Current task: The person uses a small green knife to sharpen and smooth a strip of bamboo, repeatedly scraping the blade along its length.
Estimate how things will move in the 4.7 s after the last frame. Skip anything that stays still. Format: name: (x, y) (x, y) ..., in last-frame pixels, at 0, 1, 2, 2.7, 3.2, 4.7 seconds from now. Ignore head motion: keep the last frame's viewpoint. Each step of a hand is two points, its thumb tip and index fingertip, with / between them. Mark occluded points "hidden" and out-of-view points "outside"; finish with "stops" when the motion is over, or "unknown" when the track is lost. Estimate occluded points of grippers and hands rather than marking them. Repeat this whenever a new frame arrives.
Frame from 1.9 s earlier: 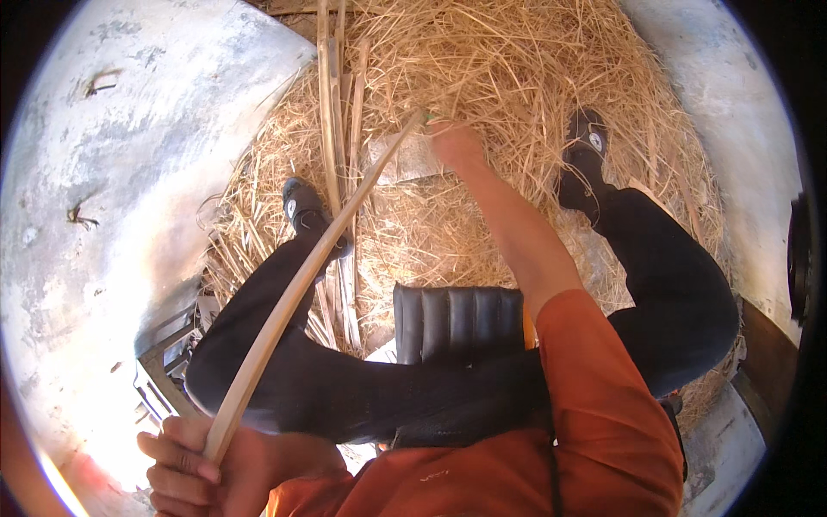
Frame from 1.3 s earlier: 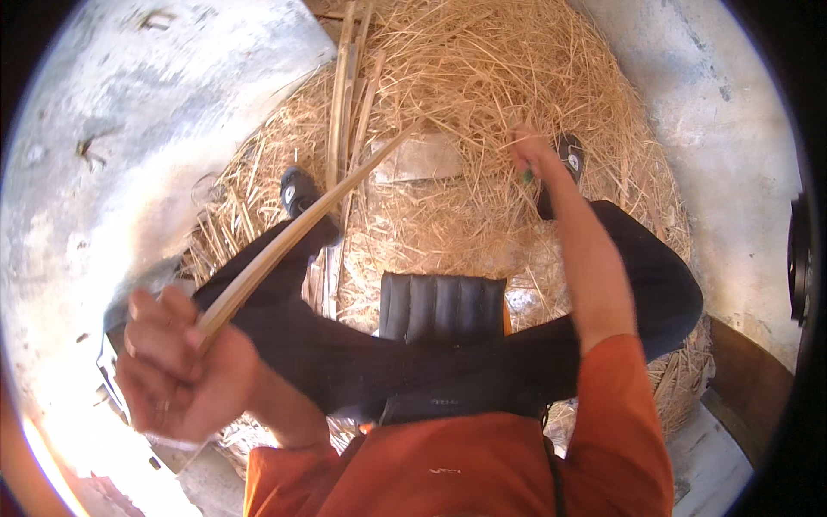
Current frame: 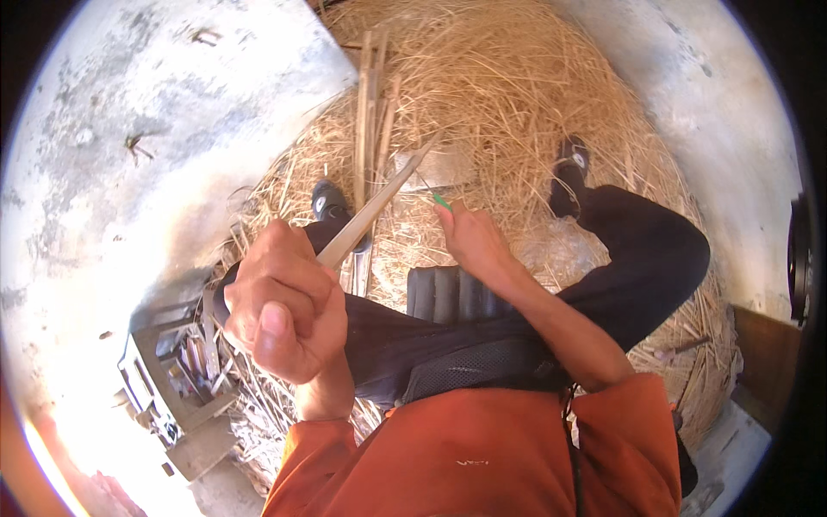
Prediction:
long bamboo strip: (368, 213) (386, 197) (393, 184) (378, 195) (400, 194) (362, 189)
small green-handled knife: (439, 199) (416, 202) (478, 159) (388, 247) (429, 177) (383, 199)
left hand: (269, 309)/(300, 318) (261, 309)/(296, 315) (255, 306)/(290, 316) (302, 281)/(307, 303) (301, 312)/(317, 320) (193, 262)/(251, 290)
right hand: (434, 208)/(447, 215) (422, 219)/(431, 228) (481, 174)/(482, 190) (407, 253)/(421, 253) (429, 193)/(439, 205) (391, 218)/(406, 226)

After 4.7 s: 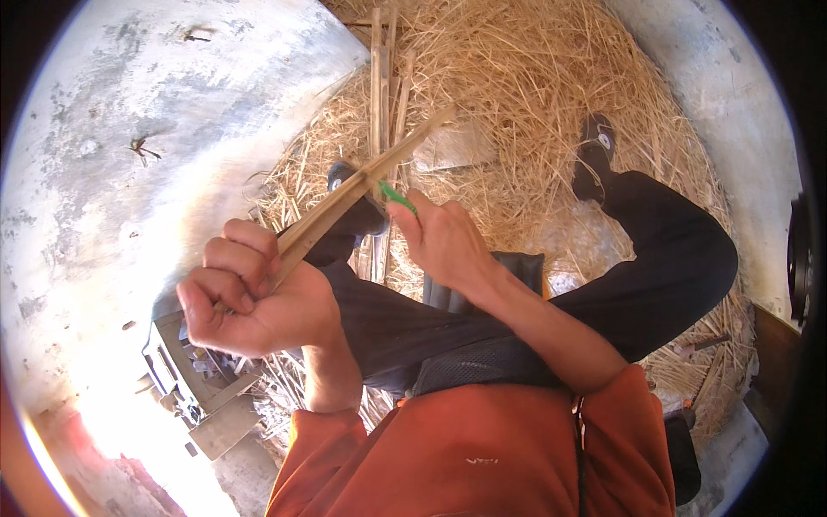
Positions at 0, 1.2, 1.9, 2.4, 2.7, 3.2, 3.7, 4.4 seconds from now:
long bamboo strip: (346, 194) (355, 297) (351, 385) (349, 378) (372, 394) (379, 372) (366, 367) (382, 429)
small green-handled knife: (386, 190) (490, 217) (405, 273) (398, 246) (412, 227) (455, 207) (376, 327) (384, 325)
left hand: (176, 287)/(237, 307) (136, 494)/(212, 492) (220, 501)/(289, 494) (194, 489)/(265, 485) (196, 500)/(271, 490) (192, 510)/(274, 498) (205, 508)/(277, 496) outside/(303, 508)
right hand: (395, 211)/(412, 218) (501, 254)/(498, 256) (415, 301)/(435, 295) (416, 270)/(434, 260) (421, 246)/(443, 235) (462, 229)/(474, 228) (390, 357)/(414, 345) (393, 351)/(421, 340)

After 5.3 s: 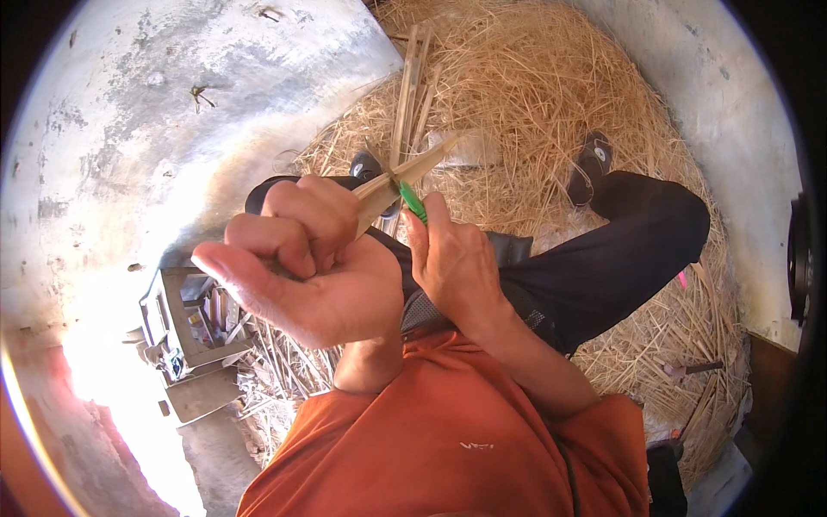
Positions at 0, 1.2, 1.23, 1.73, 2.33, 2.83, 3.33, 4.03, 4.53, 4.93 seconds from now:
long bamboo strip: (388, 187) (363, 165) (358, 161) (389, 153) (378, 157) (391, 151) (382, 151) (369, 160) (361, 159) (363, 152)
small green-handled knife: (406, 193) (408, 178) (402, 173) (464, 170) (420, 190) (418, 202) (425, 179) (444, 170) (477, 148) (434, 154)
left hand: (190, 254)/(291, 277) (152, 246)/(231, 262) (152, 244)/(231, 261) (153, 232)/(242, 253) (170, 276)/(254, 275) (236, 315)/(275, 288) (195, 277)/(259, 270) (162, 255)/(225, 262) (157, 273)/(222, 272) (147, 270)/(225, 255)
right hand: (412, 217)/(432, 218) (409, 194)/(429, 196) (408, 194)/(428, 195) (464, 185)/(477, 186) (422, 207)/(434, 208) (428, 217)/(439, 219) (436, 198)/(447, 200) (446, 183)/(461, 187) (480, 157)/(486, 166) (442, 168)/(453, 172)

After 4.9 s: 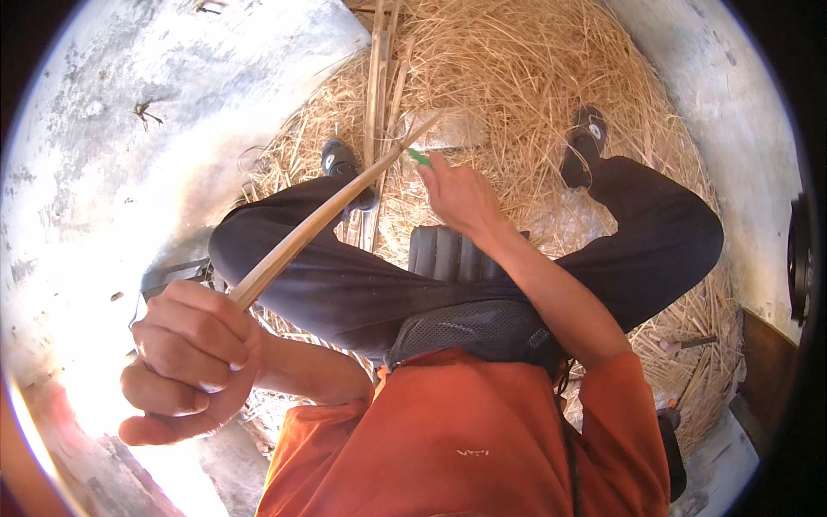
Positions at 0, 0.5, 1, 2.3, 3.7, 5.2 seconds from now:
long bamboo strip: (327, 212) (348, 188) (343, 196) (327, 246) (343, 222) (342, 227)
small green-handled knife: (415, 155) (437, 131) (451, 120) (392, 237) (345, 255) (425, 182)
left hand: (132, 440)/(197, 395) (123, 445)/(185, 405) (87, 385)/(139, 384) (169, 429)/(238, 399) (151, 440)/(227, 407) (177, 468)/(254, 418)
right hand: (425, 172)/(438, 173) (443, 142)/(454, 147) (461, 128)/(466, 126) (394, 256)/(408, 256) (368, 284)/(389, 268) (428, 195)/(438, 196)

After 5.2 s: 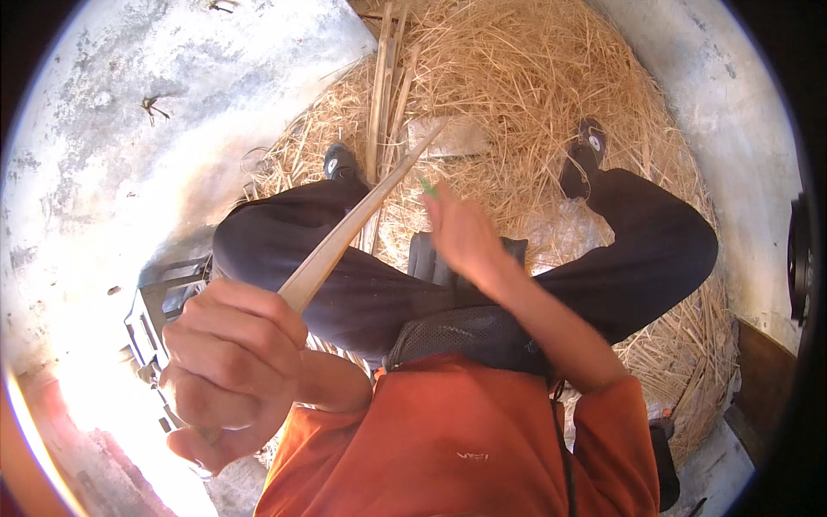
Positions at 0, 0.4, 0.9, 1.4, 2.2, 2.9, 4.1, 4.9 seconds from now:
long bamboo strip: (354, 222) (325, 214) (337, 222) (331, 220) (360, 229) (347, 231) (346, 236) (336, 227)
small green-handled knife: (428, 189) (417, 191) (377, 250) (356, 236) (401, 208) (377, 211) (416, 191) (400, 186)
left hand: (177, 455)/(258, 407) (126, 388)/(200, 371) (134, 397)/(216, 379) (126, 387)/(212, 378) (124, 411)/(225, 387) (117, 391)/(211, 376) (124, 399)/(215, 379) (115, 389)/(201, 373)
right hand: (430, 201)/(440, 203) (425, 212)/(432, 218) (375, 274)/(397, 269) (363, 261)/(384, 255) (407, 231)/(425, 232) (382, 237)/(403, 237) (421, 211)/(439, 212) (414, 202)/(428, 209)

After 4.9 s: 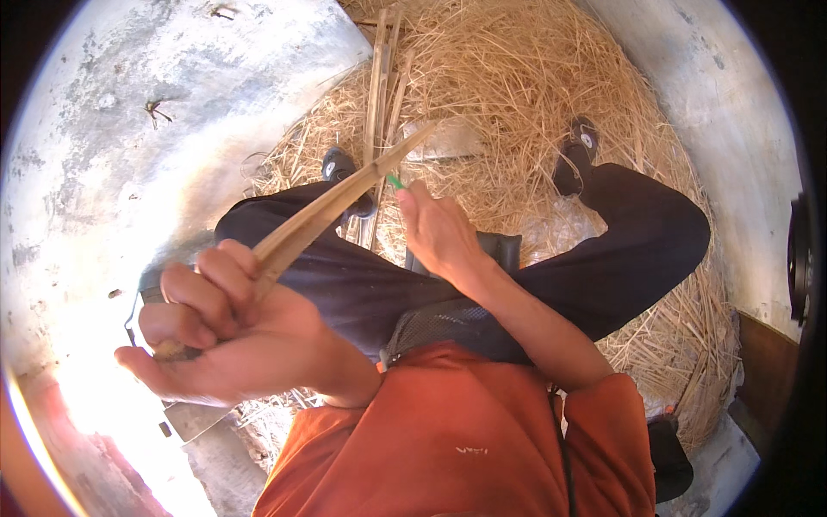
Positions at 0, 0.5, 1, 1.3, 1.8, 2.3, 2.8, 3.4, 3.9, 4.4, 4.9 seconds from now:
long bamboo strip: (331, 206) (327, 204) (339, 203) (343, 208) (345, 206) (355, 193) (348, 202) (340, 198) (324, 190) (323, 210) (334, 214)
small green-handled knife: (393, 181) (395, 179) (418, 175) (375, 250) (393, 218) (398, 200) (408, 182) (410, 171) (411, 166) (352, 255) (395, 210)
left hand: (114, 355)/(199, 342) (117, 357)/(205, 338) (160, 406)/(232, 352) (196, 409)/(244, 356) (187, 406)/(246, 360) (163, 385)/(227, 356) (153, 376)/(217, 352) (136, 358)/(199, 340) (119, 338)/(173, 320) (164, 371)/(231, 362) (167, 376)/(240, 360)
right hand: (407, 195)/(420, 203) (406, 197)/(415, 198) (428, 191)/(434, 211) (382, 262)/(400, 266) (399, 240)/(407, 245) (402, 216)/(414, 224) (411, 189)/(425, 208) (414, 174)/(432, 185) (420, 177)/(426, 191) (357, 280)/(385, 272) (399, 223)/(416, 225)

